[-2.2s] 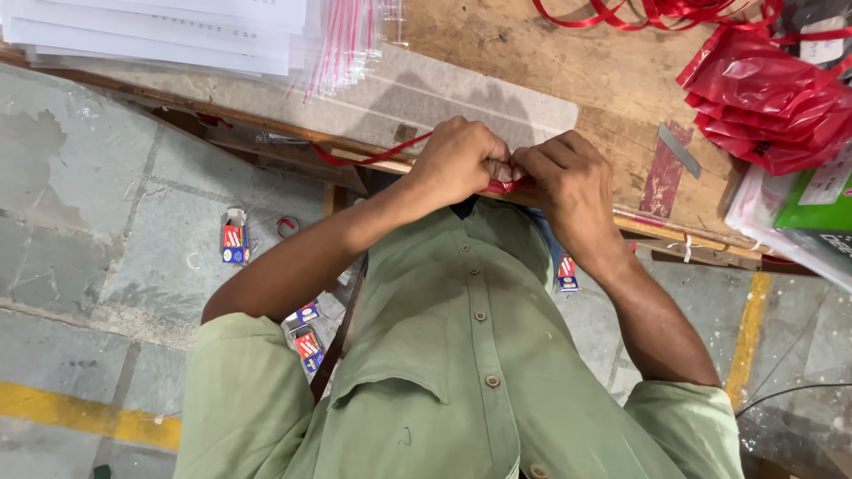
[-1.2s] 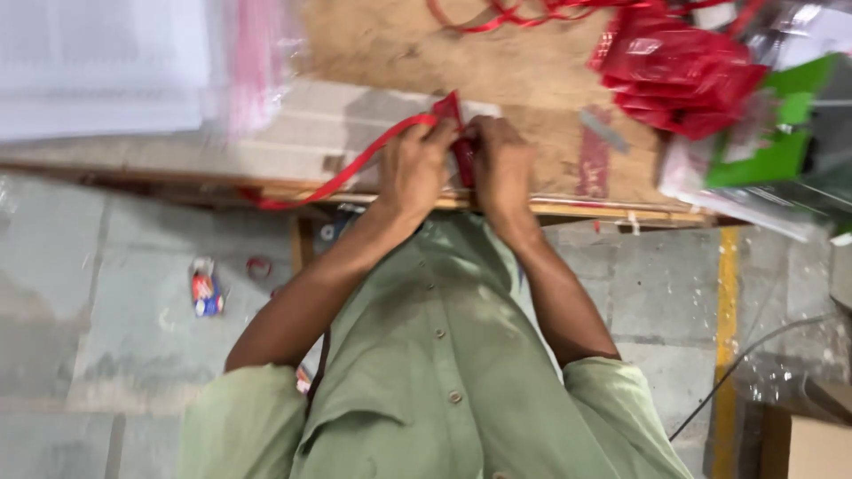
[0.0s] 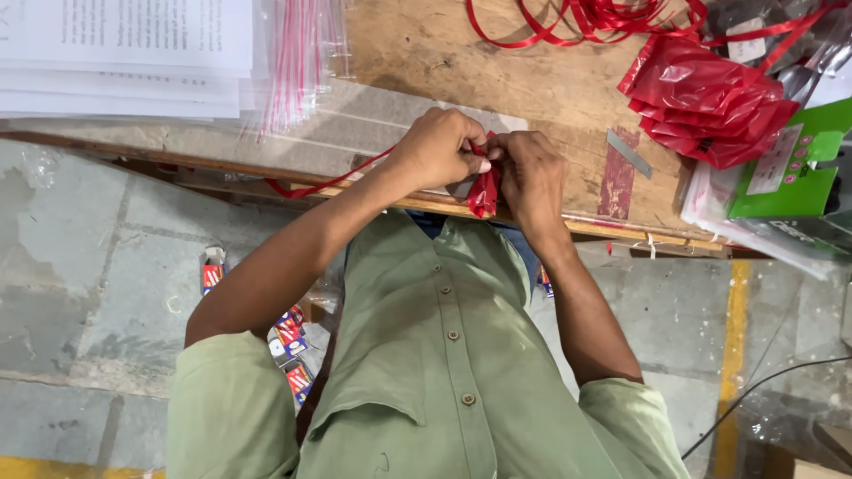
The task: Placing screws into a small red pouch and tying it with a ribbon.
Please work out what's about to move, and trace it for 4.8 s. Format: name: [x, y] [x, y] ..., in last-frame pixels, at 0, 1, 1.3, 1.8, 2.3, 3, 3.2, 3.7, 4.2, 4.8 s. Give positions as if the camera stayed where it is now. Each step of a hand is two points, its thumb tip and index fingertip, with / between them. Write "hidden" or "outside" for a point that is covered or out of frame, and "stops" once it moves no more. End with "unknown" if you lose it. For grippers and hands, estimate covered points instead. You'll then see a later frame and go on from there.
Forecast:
small rolled red pouch: [486, 180] [501, 169] [500, 173] [497, 180] [498, 169] [494, 153] [484, 148] [476, 156] [464, 157] [460, 160]
long red ribbon: [357, 169] [398, 157] [418, 160] [332, 194] [345, 192] [375, 182] [373, 180] [368, 194] [362, 196] [429, 175]
left hand: [485, 166]/[481, 153] [500, 165]/[503, 156] [502, 181]/[514, 159] [489, 164]/[493, 172] [494, 152]/[495, 160] [491, 151]/[479, 155] [484, 148]/[471, 153] [477, 158]/[459, 173] [454, 156]/[440, 170] [441, 178]/[425, 156]
right hand: [509, 158]/[497, 145] [506, 156]/[508, 151] [506, 165]/[507, 155] [517, 179]/[520, 153] [511, 173]/[515, 158] [511, 159]/[518, 155] [498, 156]/[496, 148] [503, 152]/[500, 146] [489, 146]/[487, 144] [482, 158]/[478, 153]

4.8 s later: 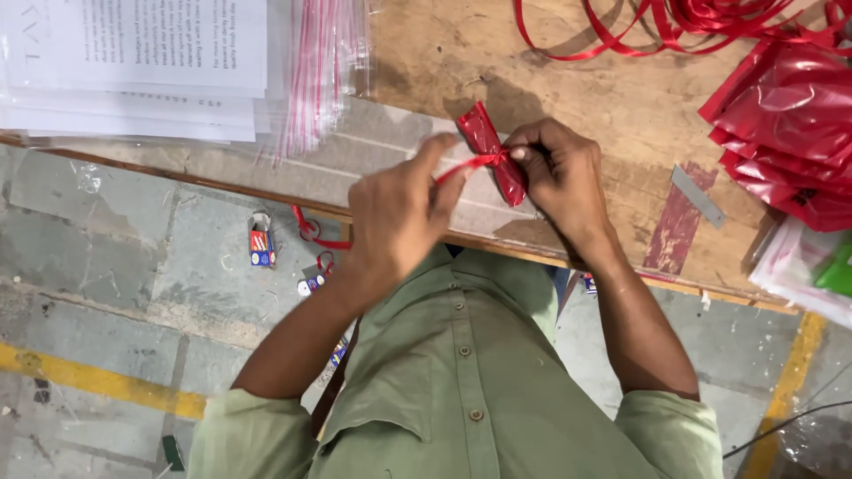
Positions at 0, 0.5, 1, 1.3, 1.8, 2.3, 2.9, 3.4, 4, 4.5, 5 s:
small rolled red pouch: [494, 154] [485, 155] [491, 177] [505, 184] [534, 169] [531, 167] [495, 203] [497, 174] [498, 168] [476, 196] [492, 194]
long red ribbon: [457, 170] [382, 234] [403, 258] [405, 262] [420, 253] [525, 171] [345, 271] [337, 265] [436, 160] [344, 270] [497, 191]
left hand: [469, 179]/[451, 151] [469, 181]/[478, 161] [488, 203]/[485, 185] [491, 215]/[488, 205] [521, 182]/[519, 184] [496, 193]/[508, 175] [495, 178]/[502, 185] [487, 182]/[497, 188] [485, 202]/[491, 184] [482, 200]/[483, 183] [485, 201]/[491, 183]
right hand: [521, 149]/[518, 143] [498, 182]/[507, 148] [524, 171]/[509, 158] [543, 155]/[532, 150] [550, 163]/[545, 159] [559, 155]/[553, 149] [522, 212]/[498, 193] [496, 204]/[492, 195] [506, 188]/[508, 185] [492, 211]/[471, 174] [510, 191]/[501, 141]

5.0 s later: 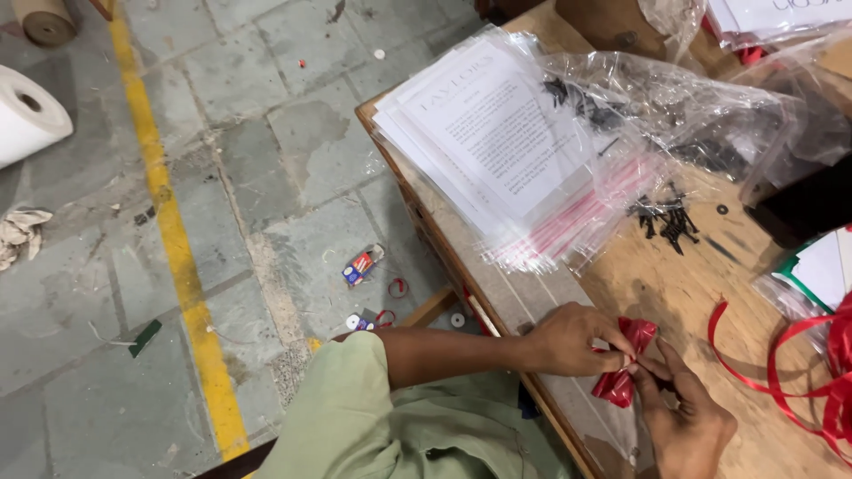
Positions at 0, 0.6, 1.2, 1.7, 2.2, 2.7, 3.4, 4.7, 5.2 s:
small rolled red pouch: [626, 362] [644, 293] [647, 294] [657, 307] [674, 319] [669, 318] [652, 312] hidden hidden
long red ribbon: [631, 363] [611, 306] [610, 314] [586, 311] [604, 330] [600, 331] [597, 329] [609, 302] [597, 342]
flat metal cutter blade: hidden [743, 472] [743, 472] [743, 472] [743, 472] [743, 472] [743, 472] [791, 457] outside
left hand: [619, 361]/[630, 355] [610, 309]/[606, 301] [607, 317]/[601, 311] [598, 322]/[605, 313] [603, 325]/[600, 323] [596, 324]/[596, 317] [593, 325]/[596, 318] [580, 317]/[582, 315] [551, 357]/[557, 344]
right hand: [640, 371]/[665, 339] [620, 314]/[631, 310] [607, 326]/[619, 311] [607, 327]/[615, 320] [607, 343]/[618, 335] [610, 351]/[619, 350] [605, 344]/[612, 342] [719, 464]/[751, 457] outside

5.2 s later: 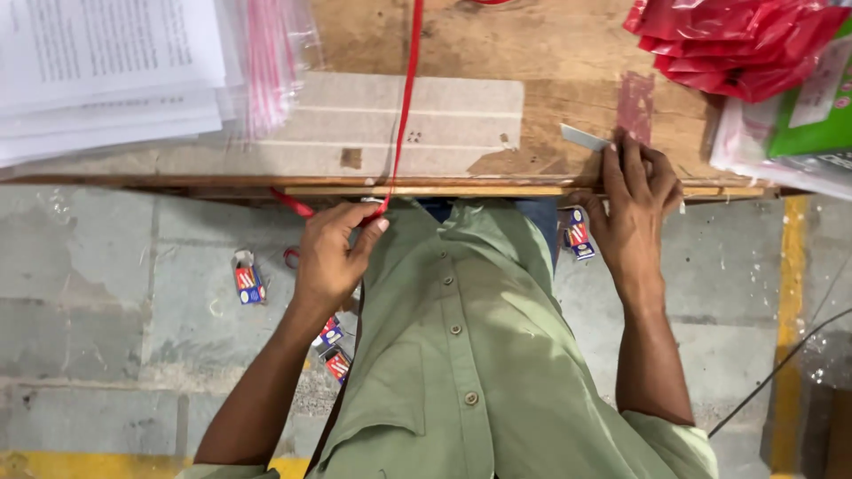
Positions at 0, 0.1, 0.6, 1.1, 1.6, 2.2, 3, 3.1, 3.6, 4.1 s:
long red ribbon: [395, 166] [388, 178] [417, 204] [431, 232] [418, 209] [423, 203] [418, 186] [416, 185] [441, 217] [448, 219]
flat metal cutter blade: [588, 140] [582, 153] [499, 178] [459, 210] [411, 247] [430, 230] [455, 206] [454, 204] [470, 200] [479, 197]
left hand: [385, 222]/[378, 207] [381, 229]/[376, 218] [413, 249]/[414, 229] [417, 258]/[414, 247] [412, 249]/[431, 235] [426, 234]/[422, 225] [437, 211]/[425, 205] [436, 209]/[424, 202] [435, 220]/[421, 213] [442, 220]/[428, 214]
right hand: [576, 198]/[604, 150] [581, 199]/[603, 160] [515, 200]/[514, 193] [452, 247]/[444, 244] [445, 264]/[434, 264] [458, 247]/[441, 245] [471, 237]/[471, 247] [471, 240]/[477, 253] [479, 243]/[483, 254] [480, 250]/[489, 255]

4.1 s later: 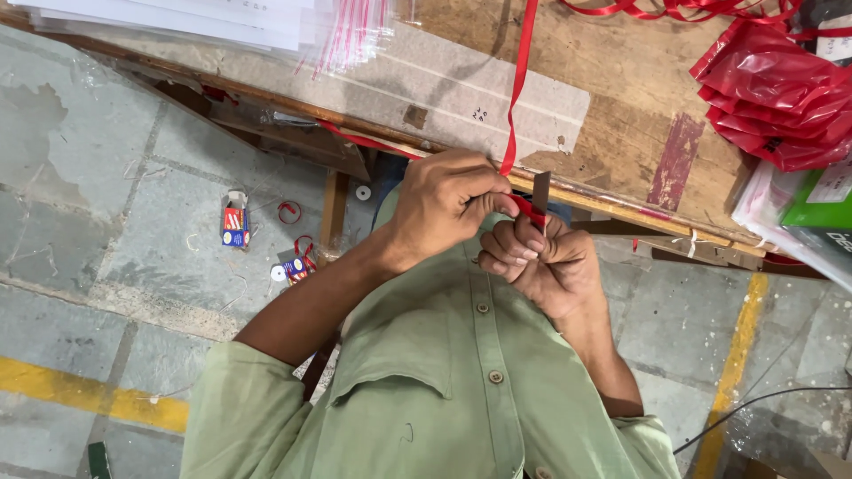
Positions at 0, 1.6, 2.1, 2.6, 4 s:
long red ribbon: [520, 205] [432, 227] [434, 212] [394, 191] [293, 183]
flat metal cutter blade: [541, 197] hidden [569, 147] stops
left hand: [514, 203]/[504, 194] [425, 237]/[442, 196] [423, 210]/[419, 203] [384, 192]/[380, 189] [343, 219]/[337, 218]
right hand: [544, 242]/[545, 251] outside outside unknown

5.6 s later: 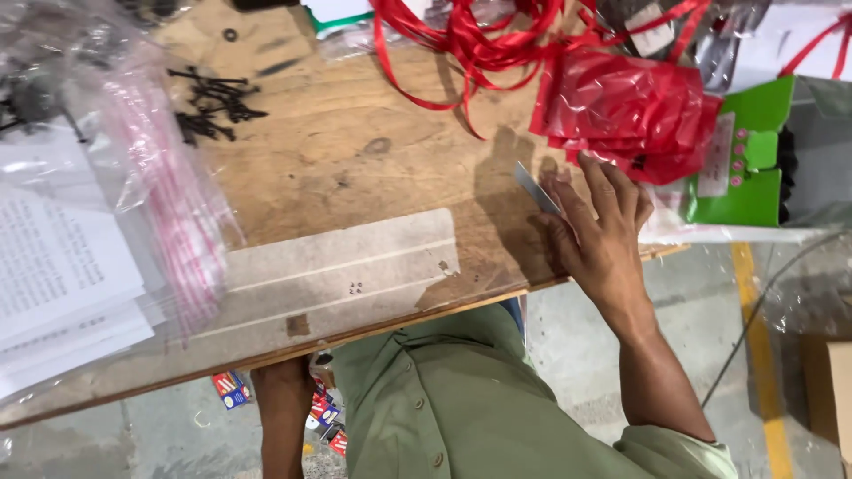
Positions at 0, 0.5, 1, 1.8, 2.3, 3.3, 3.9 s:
small bunch of black screws: hidden hidden hidden [254, 151] [325, 226] [306, 236] [314, 237]
left hand: [307, 361]/[304, 345] [312, 364]/[294, 339] [327, 374]/[318, 339] [330, 409]/[331, 396] [328, 288]/[311, 267] [313, 249]/[299, 236] [315, 274]/[306, 242]
right hand: [547, 221]/[557, 180] [618, 141]/[611, 116] [613, 141]/[598, 107] [277, 173]/[256, 168] [369, 229]/[347, 209] [383, 238]/[357, 229] [381, 262]/[372, 252]

